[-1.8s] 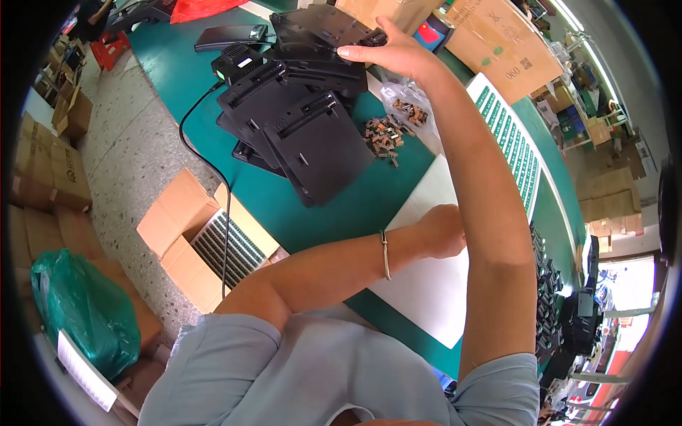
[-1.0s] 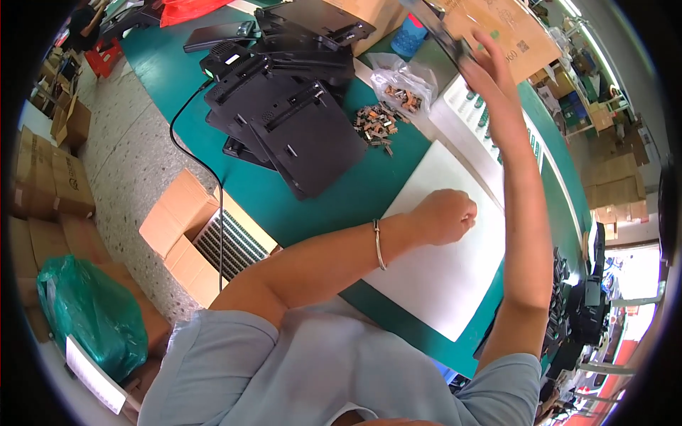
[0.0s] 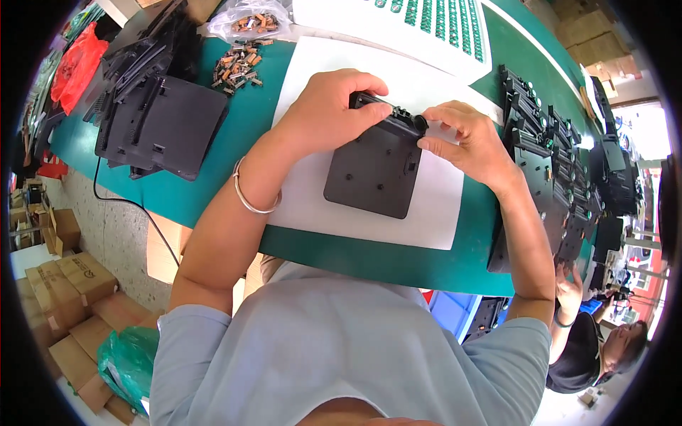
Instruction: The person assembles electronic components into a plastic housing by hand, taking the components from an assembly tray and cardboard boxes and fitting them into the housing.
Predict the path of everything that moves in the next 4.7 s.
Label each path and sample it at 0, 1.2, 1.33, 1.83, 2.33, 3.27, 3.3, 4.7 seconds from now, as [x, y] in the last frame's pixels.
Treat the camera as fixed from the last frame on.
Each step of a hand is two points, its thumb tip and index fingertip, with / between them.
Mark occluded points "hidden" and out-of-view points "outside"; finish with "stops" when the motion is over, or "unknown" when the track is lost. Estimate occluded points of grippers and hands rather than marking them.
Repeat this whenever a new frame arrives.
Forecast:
black plastic housing: [375, 160] [370, 173] [372, 173] [372, 173] [376, 170] hidden hidden [372, 168]
round green circuit board: hidden hidden hidden hidden hidden [423, 15] [425, 13] [408, 94]
left hand: [386, 110]/[382, 97] [356, 134]/[353, 118] [356, 137]/[355, 116] [364, 140]/[362, 121] [375, 137]/[370, 119] unknown
right hand: [424, 147]/[426, 119] [444, 140]/[427, 117] [445, 138]/[428, 115] [449, 70]/[444, 56] [421, 16]/[417, 18] [428, 25]/[429, 25] [431, 23]/[433, 24] [435, 95]/[424, 85]

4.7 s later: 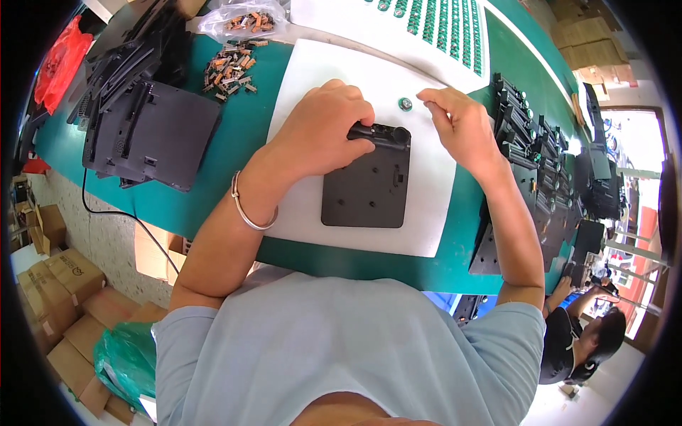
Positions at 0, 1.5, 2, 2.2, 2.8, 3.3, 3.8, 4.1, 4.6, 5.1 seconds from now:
black plastic housing: [365, 178] [366, 178] [363, 176] [370, 181] [375, 183] [378, 183] [376, 184] [374, 182] [367, 180] [364, 176]
round green circuit board: [405, 103] [401, 134] stops
small orange slide switch: hidden hidden hidden hidden [262, 84] [270, 88] [267, 86] [281, 72] [366, 110] [434, 157]
left hand: [362, 145]/[362, 126] [360, 143]/[360, 125] [359, 141]/[357, 122] [366, 145]/[364, 128] [376, 145]/[384, 110] [374, 144]/[378, 119] [371, 143]/[374, 124] [367, 143]/[372, 127] [370, 139]/[361, 123] [360, 141]/[360, 122]
right hand: [431, 106]/[422, 96] [407, 141]/[406, 128] [434, 98]/[432, 89] [391, 77]/[389, 69] [269, 87]/[273, 80] [276, 80]/[279, 73] [274, 91]/[269, 82] [287, 85]/[279, 66] [374, 131]/[369, 100] [437, 170]/[439, 145]

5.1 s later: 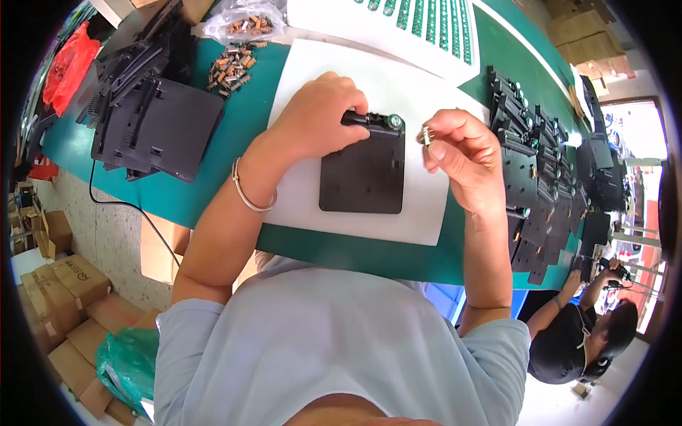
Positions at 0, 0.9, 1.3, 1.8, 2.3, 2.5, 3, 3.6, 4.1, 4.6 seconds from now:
black plastic housing: [362, 166] [362, 166] [362, 166] [362, 166] [359, 159] [365, 147] [379, 142] [384, 145] [576, 184] [559, 214]
round green circuit board: [394, 121] [394, 121] [394, 121] [394, 121] [396, 115] [394, 91] [402, 82] [413, 81] hidden hidden
small orange slide switch: [426, 136] [397, 162] [397, 163] [396, 162] [393, 158] [400, 139] [413, 128] [411, 125] [590, 192] [570, 218]
right hand: [430, 149]/[430, 124] [401, 169]/[400, 157] [403, 173]/[401, 155] [402, 170]/[402, 159] [420, 173]/[424, 160] [414, 185]/[407, 182] [438, 170]/[426, 187] [438, 169]/[426, 181] [585, 220]/[577, 223] [569, 236]/[565, 236]

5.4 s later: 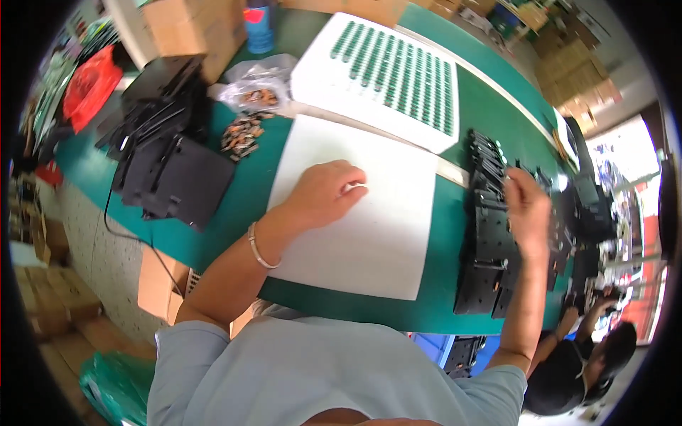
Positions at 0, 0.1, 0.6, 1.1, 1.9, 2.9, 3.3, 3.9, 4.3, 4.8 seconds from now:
black plastic housing: [192, 181] [192, 181] [192, 181] [194, 174] [380, 230] [382, 232] [391, 234] [369, 235] [364, 238] [365, 239]
left hand: [362, 188]/[361, 181] [364, 188]/[363, 180] [377, 184]/[379, 178] [390, 181]/[396, 168] [348, 138]/[356, 140] [354, 152]/[356, 149] [372, 217]/[373, 189] [366, 204]/[368, 187] [373, 191]/[381, 172] [372, 192]/[382, 168]
right hand: [510, 186]/[510, 177] [434, 160]/[432, 149] [184, 127]/[199, 104] [212, 168]/[226, 143] [428, 219]/[420, 214] [405, 226]/[408, 206] [425, 223]/[428, 206] [411, 190]/[414, 178] [267, 147]/[264, 140] [269, 143]/[274, 141]

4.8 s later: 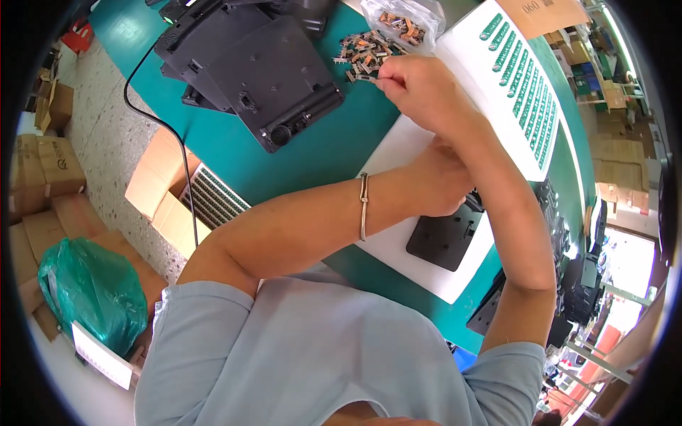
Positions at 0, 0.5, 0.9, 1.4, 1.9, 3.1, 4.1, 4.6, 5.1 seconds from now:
black plastic housing: [444, 232] [442, 225] [438, 224] [437, 224] [438, 223] [436, 223] [424, 212] [426, 212] [430, 216]
small orange slide switch: [376, 81] [494, 167] [489, 176] [491, 184] [512, 177] [487, 196] hidden hidden hidden
small dark metal switch: hidden [492, 163] [490, 168] [488, 177] [507, 174] stops
left hand: [464, 188]/[488, 172] [451, 195]/[460, 183] [441, 192]/[450, 178] [445, 188]/[450, 177] [443, 188]/[449, 175] [436, 188]/[448, 173] [424, 176]/[440, 163] [428, 176]/[443, 163] [431, 181]/[446, 166]
right hand: [387, 83]/[391, 83] [497, 169]/[495, 174] [500, 188]/[499, 183] [492, 190]/[493, 182] [514, 183]/[513, 169] [483, 203]/[489, 194] [478, 186]/[473, 179] [474, 191]/[477, 185] [480, 198]/[483, 193]

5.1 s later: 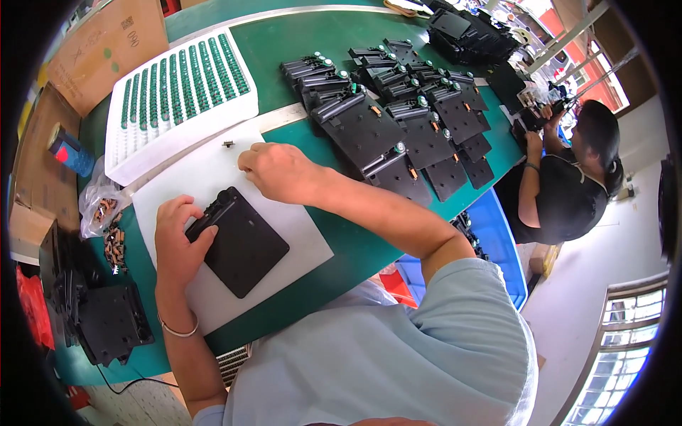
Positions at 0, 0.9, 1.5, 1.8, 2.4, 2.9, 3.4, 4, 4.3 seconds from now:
round green circuit board: hidden hidden hidden hidden hidden [190, 113] [182, 97] [209, 167] [210, 168]
left hand: [208, 233]/[195, 219] [217, 226]/[203, 215] [218, 224]/[203, 213] [217, 224]/[203, 214] [227, 224]/[214, 213] unknown
right hand: [250, 177]/[248, 170] [270, 216]/[259, 210] [271, 217]/[260, 209] [270, 218]/[261, 211] [199, 110]/[196, 108] [193, 110]/[196, 105] [186, 100]/[190, 97] [217, 159]/[212, 155] [214, 171]/[212, 162]

